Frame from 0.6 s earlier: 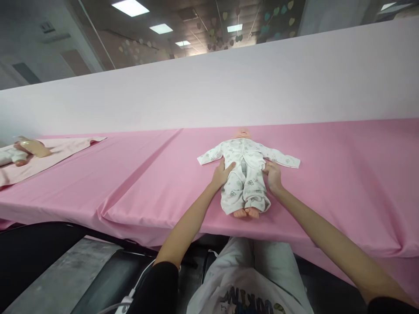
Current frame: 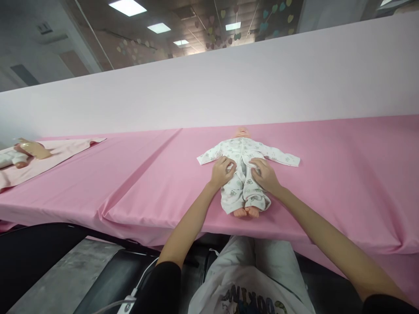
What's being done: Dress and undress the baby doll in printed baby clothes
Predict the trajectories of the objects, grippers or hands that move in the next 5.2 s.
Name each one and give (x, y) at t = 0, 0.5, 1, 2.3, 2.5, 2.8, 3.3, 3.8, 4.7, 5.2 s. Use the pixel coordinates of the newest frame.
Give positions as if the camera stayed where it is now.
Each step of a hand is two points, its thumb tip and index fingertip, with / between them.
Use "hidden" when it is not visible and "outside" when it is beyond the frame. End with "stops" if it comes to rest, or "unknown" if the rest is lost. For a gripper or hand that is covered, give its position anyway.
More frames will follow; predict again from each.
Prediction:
left hand: (236, 165)/(236, 166) (235, 164)/(235, 168) (235, 165)/(236, 170) (243, 140)/(242, 143) stops
right hand: (253, 170)/(247, 165) (248, 169)/(247, 172) (245, 174)/(243, 177) (247, 140)/(243, 138) stops

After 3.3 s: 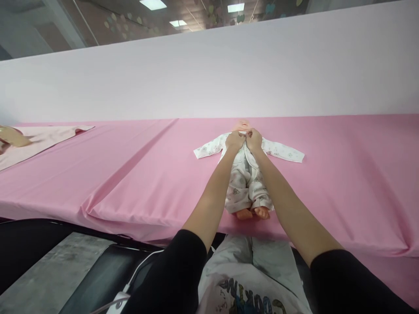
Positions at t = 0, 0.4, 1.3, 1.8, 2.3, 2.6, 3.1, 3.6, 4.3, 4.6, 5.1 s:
right hand: (248, 135)/(245, 134) (248, 135)/(244, 134) (247, 134)/(245, 134) (247, 134)/(244, 134) (247, 136)/(242, 135) (246, 136)/(241, 135) (246, 137)/(241, 135) (246, 136)/(242, 133) (246, 137)/(245, 134) (251, 139)/(250, 136) (250, 143)/(247, 142)

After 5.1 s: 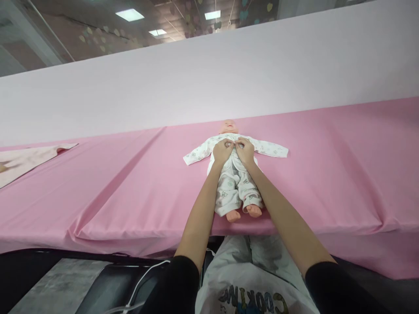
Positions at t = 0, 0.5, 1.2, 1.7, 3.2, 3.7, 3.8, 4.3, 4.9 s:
left hand: (232, 143)/(233, 144) (232, 143)/(233, 143) (231, 148)/(233, 144) (230, 154)/(232, 154) (226, 152)/(228, 154) stops
right hand: (237, 143)/(233, 143) (237, 144)/(233, 144) (238, 152)/(231, 144) (235, 153)/(232, 152) (233, 154)/(232, 153) (234, 154)/(233, 155) (234, 154)/(232, 156) (234, 154)/(230, 156) (234, 154)/(230, 153)

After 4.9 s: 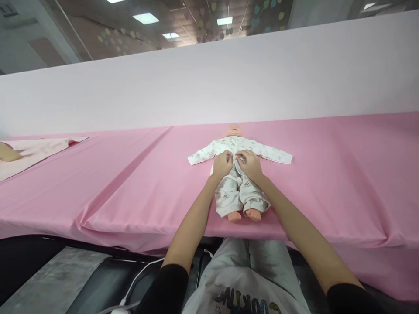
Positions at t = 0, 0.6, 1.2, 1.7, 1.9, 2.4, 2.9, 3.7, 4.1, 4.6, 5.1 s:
left hand: (231, 156)/(233, 158) (232, 157)/(235, 158) (240, 166)/(239, 155) unknown

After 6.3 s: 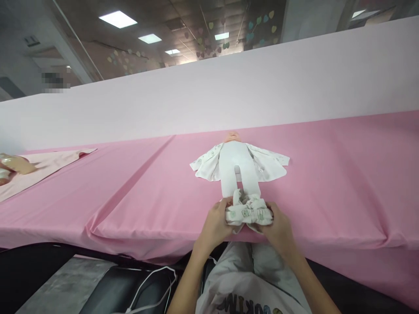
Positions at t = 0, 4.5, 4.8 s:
left hand: (239, 221)/(236, 203) (218, 190)/(221, 186) (214, 166)/(208, 158)

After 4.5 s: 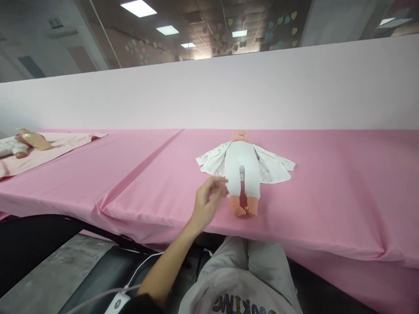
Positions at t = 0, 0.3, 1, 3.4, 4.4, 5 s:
left hand: (225, 184)/(228, 181) (220, 162)/(215, 154) (220, 168)/(221, 164) (217, 163)/(219, 161) (217, 164)/(216, 161) (216, 162)/(214, 163)

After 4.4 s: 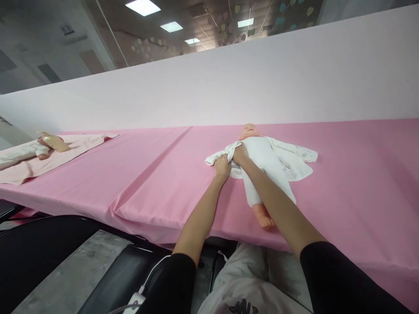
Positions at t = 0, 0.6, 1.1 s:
left hand: (229, 162)/(229, 159) (228, 160)/(227, 161) (222, 159)/(219, 159)

